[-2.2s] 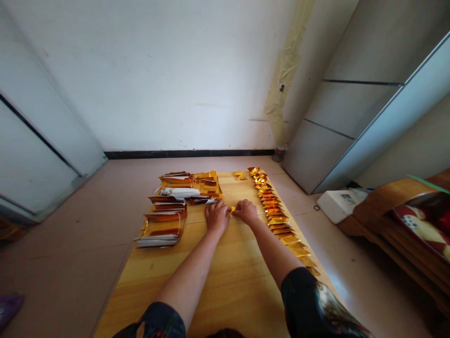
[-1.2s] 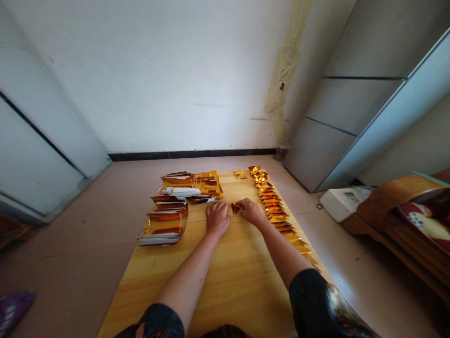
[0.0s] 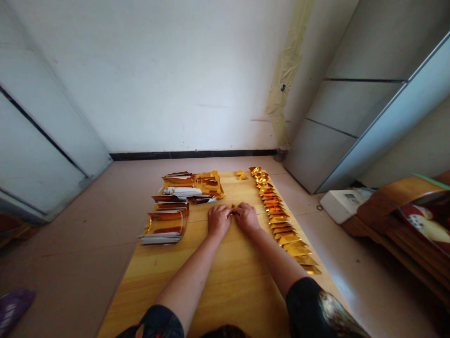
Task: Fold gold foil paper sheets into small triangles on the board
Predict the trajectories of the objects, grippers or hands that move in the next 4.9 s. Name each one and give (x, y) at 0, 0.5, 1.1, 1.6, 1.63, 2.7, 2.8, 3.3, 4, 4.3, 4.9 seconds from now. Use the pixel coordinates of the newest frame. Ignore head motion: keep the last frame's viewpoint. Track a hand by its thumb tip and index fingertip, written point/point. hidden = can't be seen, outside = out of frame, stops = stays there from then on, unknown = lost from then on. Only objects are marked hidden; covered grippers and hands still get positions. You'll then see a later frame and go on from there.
small folded gold foil piece: (233, 210) (234, 210) (231, 218) (227, 219) (227, 220) (220, 226) (220, 226) (219, 228) (222, 229) (222, 227) (221, 224)
left hand: (229, 215)/(233, 211) (229, 215)/(235, 213) (226, 220)/(231, 220) (225, 221)/(227, 218) (225, 222)/(226, 220) (222, 227)/(222, 229) (223, 228)/(222, 230) (223, 231)/(221, 232) (223, 227)/(222, 232) (223, 229)/(223, 230) (221, 227)/(221, 222)
right hand: (236, 213)/(233, 212) (238, 207)/(233, 204) (233, 218)/(234, 215) (233, 221)/(231, 221) (232, 221)/(231, 221) (223, 226)/(225, 227) (224, 225)/(225, 228) (224, 227)/(225, 231) (225, 225)/(225, 229) (226, 225)/(225, 228) (226, 225)/(220, 225)

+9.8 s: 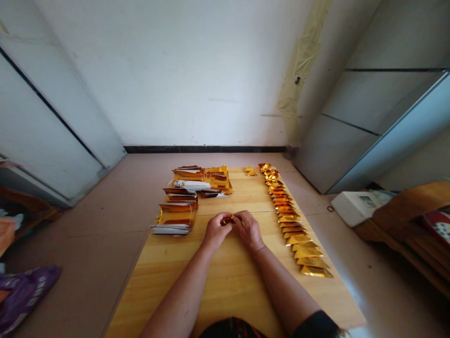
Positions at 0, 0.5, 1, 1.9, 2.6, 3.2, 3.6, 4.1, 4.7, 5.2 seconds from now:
small folded gold foil piece: (229, 220) (230, 219) (234, 215) (250, 179) stops
left hand: (231, 224)/(233, 217) (232, 223)/(231, 215) (233, 224)/(226, 205) (232, 225)/(230, 212) (232, 225)/(231, 214) (231, 225)/(232, 216) (223, 230)/(227, 226) (224, 233)/(228, 233) stops
right hand: (235, 218)/(232, 218) (239, 220)/(236, 219) (242, 212)/(240, 214) (256, 179)/(256, 181) (255, 177)/(255, 178) (234, 207)/(234, 208) (247, 192)/(247, 190) (252, 182)/(252, 183) stops

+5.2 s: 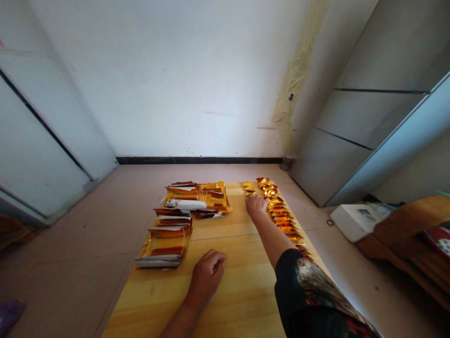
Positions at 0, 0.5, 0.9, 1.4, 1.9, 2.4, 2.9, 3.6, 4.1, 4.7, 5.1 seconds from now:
gold foil sheet with white back: hidden hidden hidden hidden hidden (166, 254) (165, 249) (155, 235) (177, 236) (225, 276) (225, 290)
left hand: (222, 263)/(227, 263) (222, 264)/(227, 263) (221, 264)/(228, 263) (159, 254)/(169, 246) (159, 260)/(162, 264) (157, 257)/(159, 258) (151, 253)/(151, 256) (140, 240)/(137, 247) (152, 242)/(158, 227) (220, 290)/(214, 271) (217, 285)/(222, 266)
right hand: (250, 197)/(251, 199) (251, 197)/(253, 199) (246, 201)/(251, 202) (228, 243)/(231, 244) (224, 258)/(225, 261) (224, 258)/(224, 262) (224, 258)/(224, 262) (224, 259)/(224, 263) (219, 272)/(211, 255) (239, 253)/(234, 237) (236, 263)/(222, 255)

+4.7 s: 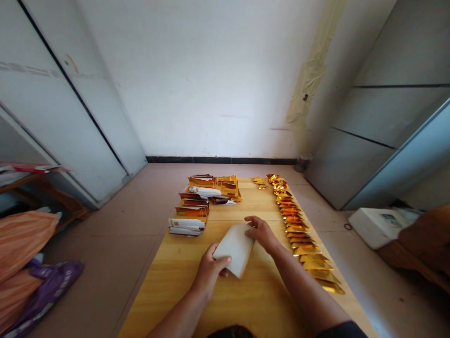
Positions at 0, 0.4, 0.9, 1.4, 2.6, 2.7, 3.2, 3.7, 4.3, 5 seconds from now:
gold foil sheet with white back: (235, 249) (235, 261) (238, 253) (236, 252) (237, 236) (237, 237) (235, 236) stops
left hand: (230, 256)/(226, 244) (228, 253)/(233, 242) (229, 253)/(232, 240) (229, 254)/(234, 241) (228, 237)/(230, 223) (228, 237)/(230, 224) (227, 236)/(229, 225) (229, 235)/(227, 233) (229, 236)/(229, 237) (232, 243)/(232, 233)
right hand: (247, 233)/(244, 221) (244, 242)/(233, 235) (243, 234)/(239, 224) (243, 277)/(237, 264) (242, 234)/(242, 223) (243, 236)/(243, 223) (246, 235)/(243, 231) (247, 234)/(245, 233) (244, 231)/(242, 234) (239, 241)/(241, 229)

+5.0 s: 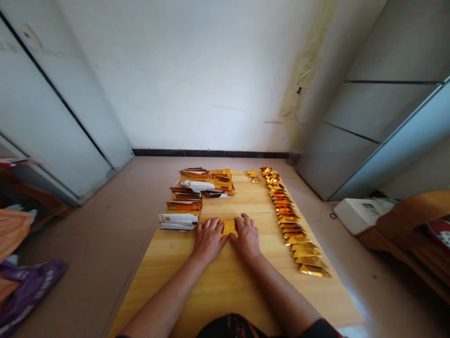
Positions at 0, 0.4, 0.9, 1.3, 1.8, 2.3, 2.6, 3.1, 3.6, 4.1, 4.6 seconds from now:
gold foil sheet with white back: (228, 227) (229, 233) (229, 238) stops
left hand: (225, 235)/(226, 226) (225, 240)/(225, 231) (223, 244)/(223, 230) (220, 245)/(223, 229) unknown
right hand: (233, 234)/(234, 222) (233, 240)/(234, 234) (237, 244)/(236, 236) (244, 240)/(238, 238) (227, 244)/(231, 232) (230, 245)/(232, 232) (241, 244)/(236, 235) (239, 248)/(237, 239) (240, 247)/(239, 244) (239, 241)/(237, 239) (236, 245)/(231, 246)

